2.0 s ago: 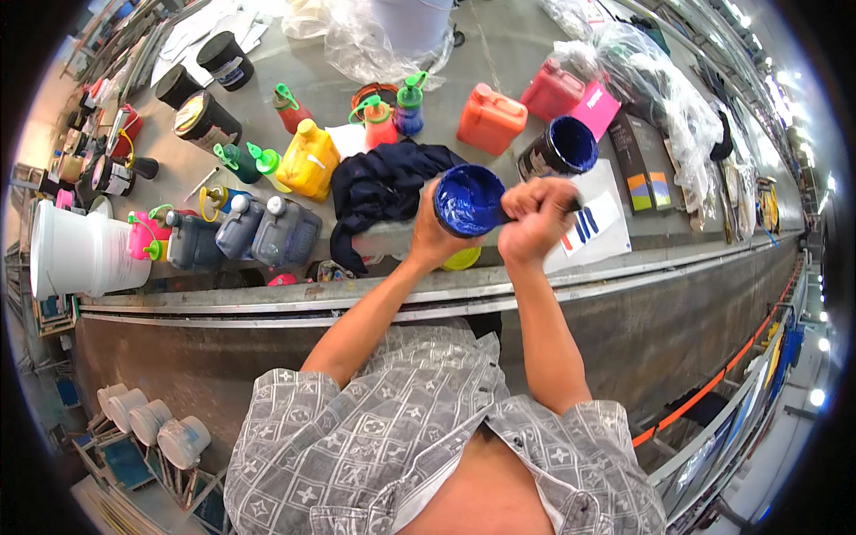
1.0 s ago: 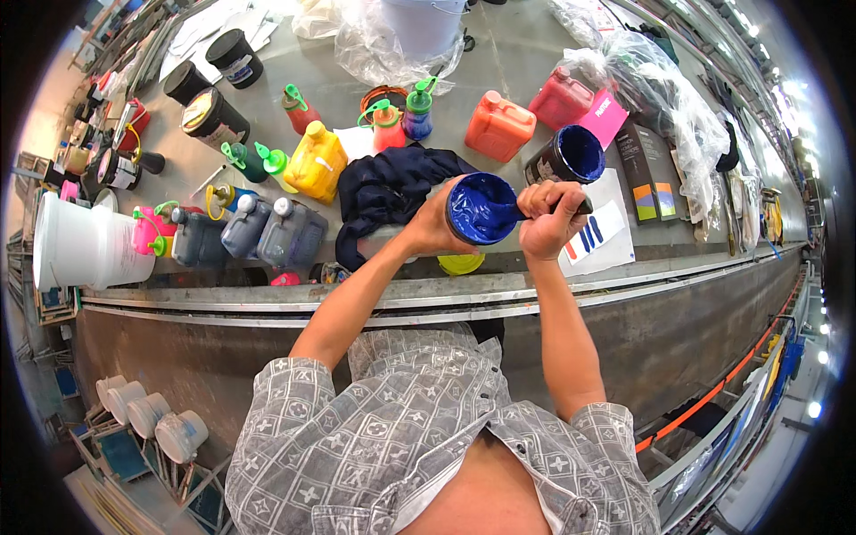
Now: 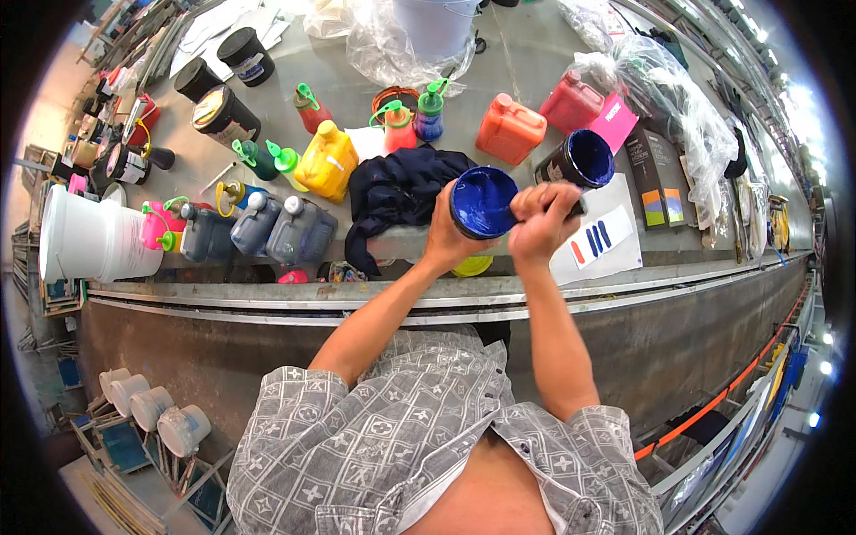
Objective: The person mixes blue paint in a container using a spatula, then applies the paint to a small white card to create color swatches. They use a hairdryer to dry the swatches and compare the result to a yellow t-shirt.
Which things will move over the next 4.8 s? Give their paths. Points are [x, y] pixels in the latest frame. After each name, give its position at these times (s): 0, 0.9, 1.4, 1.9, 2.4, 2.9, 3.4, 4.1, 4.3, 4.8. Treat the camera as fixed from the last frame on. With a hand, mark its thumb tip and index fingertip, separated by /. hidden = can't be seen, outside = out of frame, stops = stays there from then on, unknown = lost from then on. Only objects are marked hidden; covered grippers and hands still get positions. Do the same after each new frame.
small black tub of blue paint: [483, 203] [489, 201] [491, 201] [483, 205] [487, 205] [485, 203] [486, 204] [476, 214] [503, 231] [514, 262]
paint-covered spatula with black handle: [514, 210] [553, 190] [530, 205] [522, 205] [552, 183] [515, 185] [524, 181] [486, 194] [554, 202] [585, 285]
left hand: [497, 238]/[464, 179] [495, 238]/[465, 176] [499, 241]/[470, 176] [488, 242]/[458, 179] [495, 239]/[463, 177] [478, 251]/[477, 174] [486, 241]/[463, 173] [484, 252]/[477, 186] [488, 272]/[499, 200] [478, 317]/[536, 238]
right hand: [602, 180]/[560, 191] [637, 206]/[597, 201] [630, 177]/[583, 182] [602, 170]/[567, 190] [643, 185]/[596, 185] [560, 162]/[540, 175] [614, 149]/[564, 147] [544, 159]/[507, 174] [694, 166]/[619, 185] [761, 284]/[647, 293]

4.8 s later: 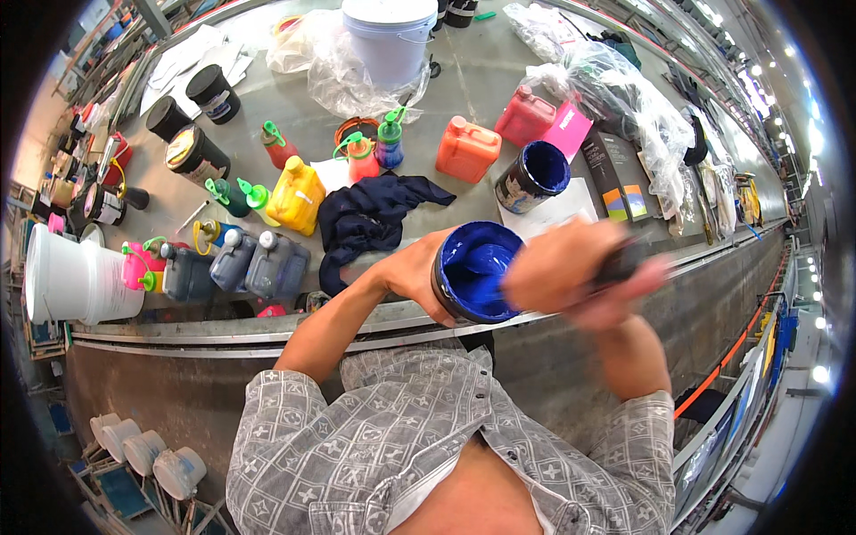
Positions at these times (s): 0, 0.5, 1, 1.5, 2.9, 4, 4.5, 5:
small black tub of blue paint: [477, 273] [502, 335] [479, 247] [458, 229] [452, 242] [451, 241] [450, 236] [450, 233]
paint-covered spatula with black handle: [535, 282] [584, 308] [550, 238] [507, 230] [474, 215] [477, 216] [504, 233] [492, 222]
left hand: [449, 327]/[497, 248] [438, 361]/[519, 295] [479, 289]/[470, 210] [467, 259]/[437, 201] [453, 279]/[439, 211] [452, 278]/[440, 212] [463, 273]/[424, 214] [465, 262]/[434, 208]
right hand: [708, 256]/[596, 281] [627, 338]/[560, 316] [699, 256]/[621, 233] [592, 205]/[552, 209] [572, 169]/[509, 206] [600, 199]/[536, 199] [625, 214]/[570, 210] [593, 211]/[541, 206]

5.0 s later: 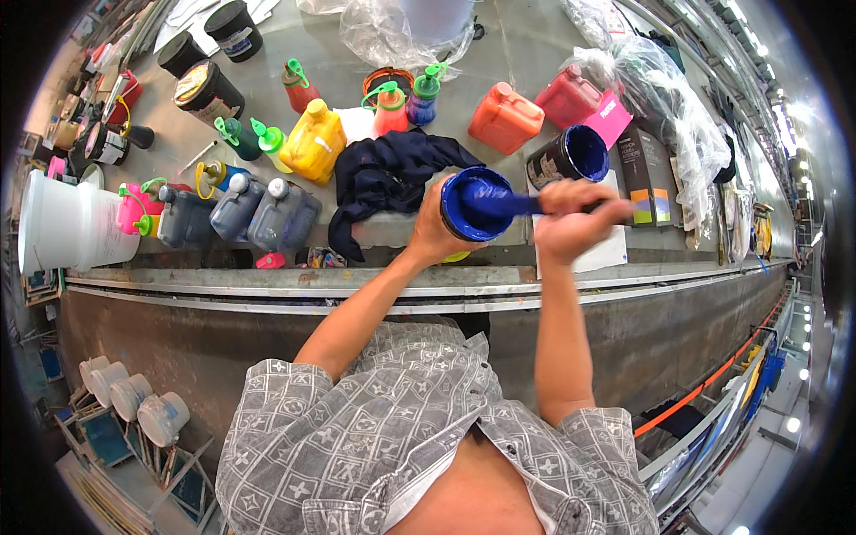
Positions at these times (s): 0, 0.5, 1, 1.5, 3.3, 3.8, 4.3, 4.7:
paint-covered spatula with black handle: [534, 205] [547, 210] [513, 277] [526, 183] [553, 198] [499, 203] [532, 262] [531, 216]
left hand: [487, 238]/[463, 176] [489, 235]/[453, 175] [476, 239]/[457, 173] [475, 237]/[458, 174] [465, 244]/[457, 176] [460, 244]/[458, 174] [474, 233]/[447, 174] [474, 235]/[444, 173]
right hand: [643, 217]/[587, 198] [664, 238]/[612, 213] [533, 354]/[536, 343] [587, 128]/[568, 160] [590, 240]/[568, 228] [529, 244]/[541, 241] [564, 311]/[575, 309] [566, 259]/[564, 253]

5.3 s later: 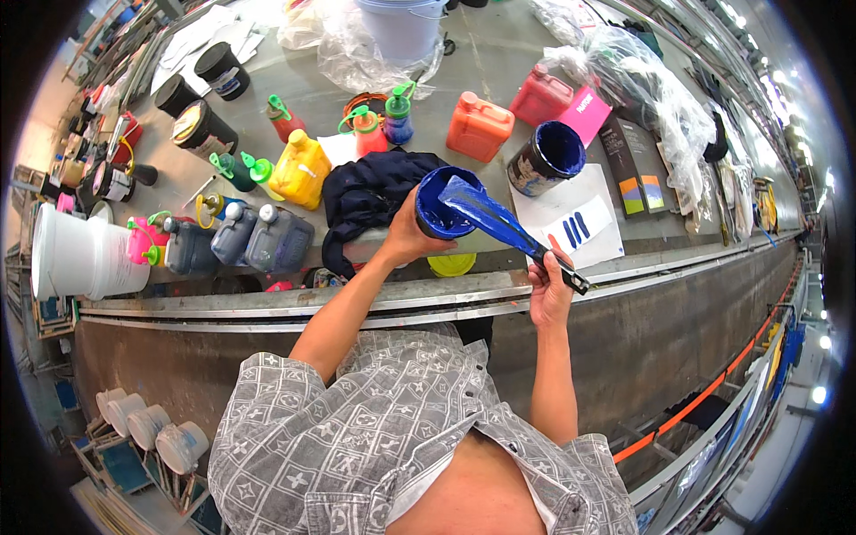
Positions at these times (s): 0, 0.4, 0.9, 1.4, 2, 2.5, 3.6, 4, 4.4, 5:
paint-covered spatula with black handle: [515, 234] [545, 265] [518, 181] [500, 184] [521, 227] [473, 202] [569, 232] [556, 219] [552, 194] [487, 148]
right hand: [550, 255]/[554, 248] [582, 290]/[588, 283] [567, 229]/[558, 219] [546, 223]/[538, 218] [568, 256]/[564, 250] [514, 235]/[522, 224] [623, 198]/[617, 192] [605, 183]/[600, 180] [617, 186]/[613, 180] [566, 70]/[527, 101]

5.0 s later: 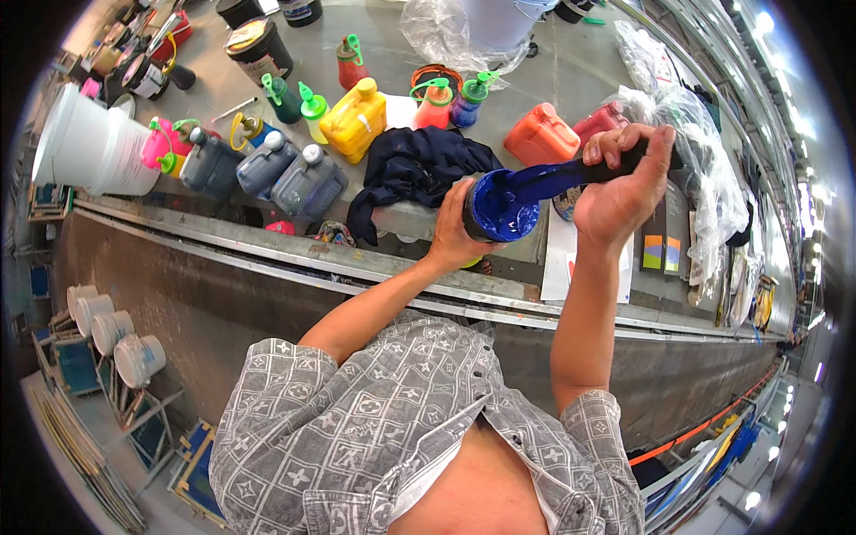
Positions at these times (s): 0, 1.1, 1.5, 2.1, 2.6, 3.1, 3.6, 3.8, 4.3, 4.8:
small black tub of blue paint: [502, 206] [492, 206] [500, 206] [497, 209] [511, 246] [520, 245] [522, 261] [516, 295] [539, 236] [529, 266]
paint-covered spatula with black handle: [572, 173] [526, 172] [562, 191] [548, 227] [578, 236] [595, 264] [587, 292] [643, 343] [610, 267] [593, 263]
left hand: [500, 240]/[473, 179] [476, 243]/[487, 175] [481, 242]/[495, 175] [491, 244]/[486, 177] [489, 285]/[512, 208] [501, 294]/[530, 204] [485, 305]/[535, 225] [448, 317]/[540, 283] [515, 280]/[538, 198] [491, 302]/[537, 225]
right hand: [670, 137]/[624, 146] [570, 142]/[544, 165] [687, 209]/[620, 197] [648, 226]/[605, 225] [705, 231]/[630, 242] [731, 302]/[637, 286] [744, 350]/[650, 323] [798, 402]/[714, 399] [715, 280]/[658, 265] [676, 279]/[624, 273]

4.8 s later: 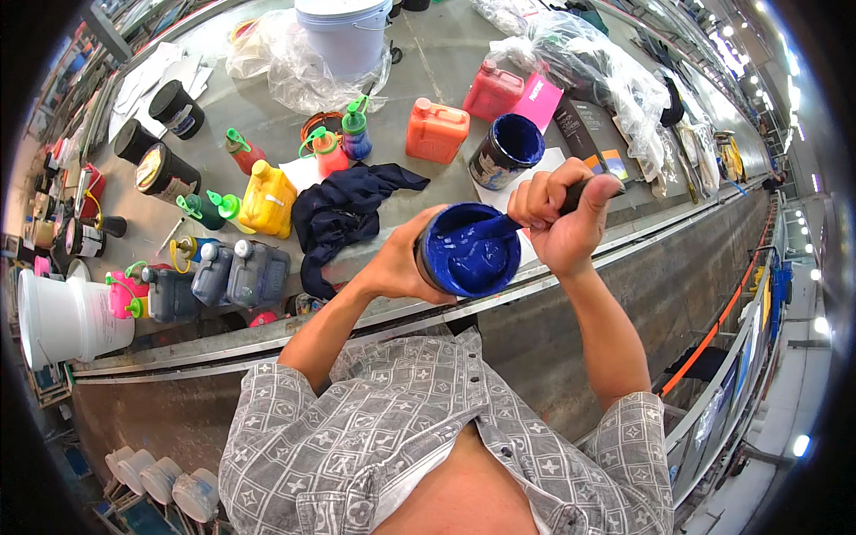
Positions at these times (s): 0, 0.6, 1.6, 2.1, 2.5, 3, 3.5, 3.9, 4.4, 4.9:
small black tub of blue paint: [468, 251] [465, 243] [470, 264] [449, 269] [460, 268] [475, 303] [426, 217] [427, 228] [424, 220] [426, 219]
paint-covered spatula with black handle: [514, 221] [498, 247] [625, 206] [592, 252] [638, 253] [517, 262] [476, 186] [455, 208] [450, 210] [464, 216]
left hand: [451, 301]/[457, 213] [464, 290]/[451, 205] [459, 317]/[469, 250] [451, 315]/[459, 241] [438, 330]/[474, 241] [421, 337]/[484, 255] [435, 259]/[405, 194] [429, 262]/[412, 200] [426, 258]/[399, 190] [435, 256]/[410, 197]
right hand: [602, 190]/[551, 213] [596, 240]/[516, 256] [663, 201]/[569, 231] [648, 265]/[555, 278] [724, 251]/[620, 285] [612, 253]/[518, 256] [622, 162]/[549, 172] [494, 163]/[470, 187] [517, 193]/[481, 198] [559, 178]/[507, 188]

